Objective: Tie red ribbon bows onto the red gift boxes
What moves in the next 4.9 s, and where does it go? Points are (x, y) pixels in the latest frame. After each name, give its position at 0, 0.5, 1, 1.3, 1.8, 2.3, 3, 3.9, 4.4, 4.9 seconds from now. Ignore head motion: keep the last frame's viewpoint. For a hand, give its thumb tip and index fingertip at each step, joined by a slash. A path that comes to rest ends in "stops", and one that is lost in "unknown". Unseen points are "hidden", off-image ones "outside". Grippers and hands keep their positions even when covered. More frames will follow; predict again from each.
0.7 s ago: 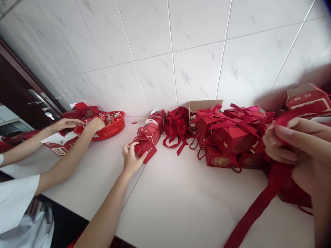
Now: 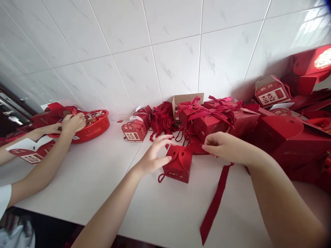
small red gift box with cord handle: (178, 164) (179, 166) (179, 166) (179, 167) (180, 168) (180, 168) (181, 169) (182, 173) (184, 174) (185, 176)
red satin ribbon: (223, 176) (222, 174) (221, 176) (221, 176) (221, 176) (214, 176) (214, 171) (208, 171) (199, 173) (211, 166)
left hand: (169, 159)/(177, 149) (179, 157)/(181, 156) (177, 155)/(180, 158) (177, 157)/(180, 152) (179, 155)/(180, 157) (172, 150)/(175, 152) (179, 156)/(182, 155) (167, 150)/(167, 151) (180, 161)/(182, 155) (172, 154)/(174, 152)
right hand: (204, 148)/(210, 153) (198, 154)/(205, 158) (197, 156)/(203, 160) (197, 156)/(202, 160) (196, 157)/(201, 161) (184, 150)/(177, 144) (191, 153)/(183, 155) (182, 152)/(187, 160) (189, 141)/(192, 148) (281, 98)/(243, 130)

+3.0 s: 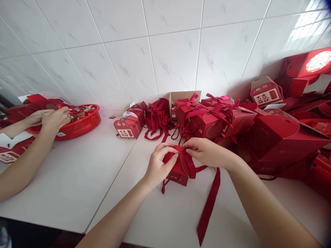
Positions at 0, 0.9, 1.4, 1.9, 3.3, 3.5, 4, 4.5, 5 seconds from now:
small red gift box with cord handle: (177, 168) (179, 172) (180, 173) (181, 175) (191, 182) stops
red satin ribbon: (212, 169) (206, 170) (199, 173) (211, 165) (209, 179) (210, 178) (209, 178) (209, 178) (200, 174)
left hand: (176, 154)/(178, 154) (163, 148)/(163, 149) (176, 159)/(179, 153) (168, 153)/(171, 150) (174, 164)/(173, 156) (175, 165)/(172, 157) (176, 163)/(173, 161) (174, 154)/(171, 161) (169, 164)/(168, 167)
right hand: (188, 151)/(180, 153) (179, 151)/(184, 159) (188, 139)/(192, 146) (292, 93)/(246, 128) (184, 163)/(194, 162) (179, 162)/(191, 163) (181, 161)/(193, 162) (180, 160)/(192, 163) (183, 154)/(190, 163)

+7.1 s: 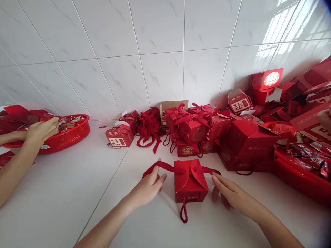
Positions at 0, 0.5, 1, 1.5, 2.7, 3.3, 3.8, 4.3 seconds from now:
red satin ribbon: (189, 170) (195, 168) (190, 168) (191, 169) (183, 183) (185, 183) (180, 186) (168, 160)
left hand: (167, 176)/(168, 171) (154, 171)/(152, 170) (143, 154)/(146, 152) (156, 121)/(162, 119) (152, 116)/(155, 115) (172, 135)/(155, 105) (178, 160)/(172, 121) (166, 148)/(172, 137)
right hand: (210, 177)/(207, 187) (240, 160)/(239, 161) (256, 155)/(256, 158) (213, 112)/(212, 124) (202, 119)/(202, 128) (190, 129)/(192, 135) (178, 153)/(174, 166) (187, 155)/(172, 155)

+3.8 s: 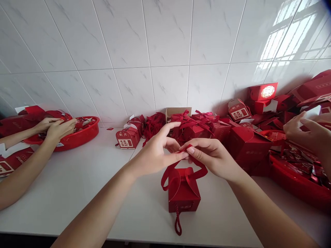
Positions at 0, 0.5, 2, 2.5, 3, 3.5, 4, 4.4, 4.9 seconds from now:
red satin ribbon: (189, 174) (179, 156) (185, 181) (184, 181) (185, 181) (191, 170) (191, 172) (187, 176) (179, 178)
left hand: (187, 155)/(182, 125) (178, 146)/(182, 138) (175, 182)/(171, 171) (176, 184)/(158, 188) (173, 185)/(161, 183) (191, 171)/(187, 166) (185, 171)/(182, 165) (175, 173)/(170, 174) (170, 181)/(165, 184)
right hand: (188, 149)/(185, 159) (194, 152)/(182, 151) (196, 181)/(196, 179) (198, 176)/(209, 185) (203, 173)/(211, 184) (204, 170)/(203, 176) (189, 172)/(187, 179) (190, 172)/(187, 180) (188, 174)/(184, 176)

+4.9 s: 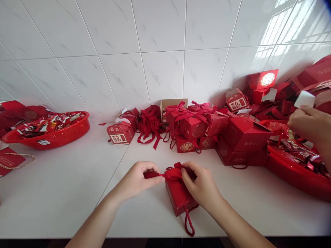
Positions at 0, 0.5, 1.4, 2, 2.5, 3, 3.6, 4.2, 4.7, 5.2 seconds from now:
small red gift box with cord handle: (181, 191) (181, 190) (182, 191) (183, 191) (184, 189) (184, 189) (178, 197) stops
red satin ribbon: (173, 174) (181, 165) (180, 171) (181, 175) (182, 173) (184, 173) (183, 186) (181, 185) (177, 188) (177, 188)
left hand: (165, 177)/(159, 181) (185, 157)/(190, 154) (179, 172)/(181, 174) (176, 175)/(177, 179) (179, 170)/(180, 173) (181, 176)/(181, 174) (176, 182)/(181, 184) (171, 181)/(177, 187) (164, 176)/(171, 181) (166, 179)/(168, 189)
right hand: (183, 169)/(179, 171) (181, 171)/(182, 184) (184, 169)/(187, 164) (185, 175)/(180, 174) (187, 170)/(187, 181) (186, 173)/(181, 177) (197, 186)/(191, 180) (186, 184)/(171, 172) (190, 186)/(172, 192) (191, 188)/(172, 194)

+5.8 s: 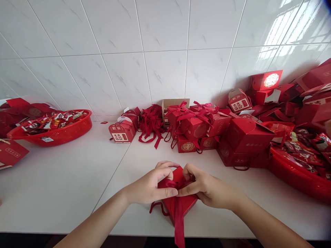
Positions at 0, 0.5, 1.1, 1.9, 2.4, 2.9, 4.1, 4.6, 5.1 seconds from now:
left hand: (177, 190)/(170, 188) (176, 179)/(164, 184) (179, 181)/(162, 180) (177, 183)/(160, 183) (179, 181)/(161, 182) (180, 183)/(159, 182) (180, 184)/(159, 185) (178, 184)/(164, 190) (168, 163)/(177, 171)
right hand: (189, 190)/(174, 200) (187, 190)/(175, 199) (191, 177)/(182, 172) (189, 176)/(187, 167) (188, 176)/(182, 175) (194, 173)/(187, 168) (193, 173)/(193, 175) (195, 175)/(191, 176) (191, 180)/(186, 173)

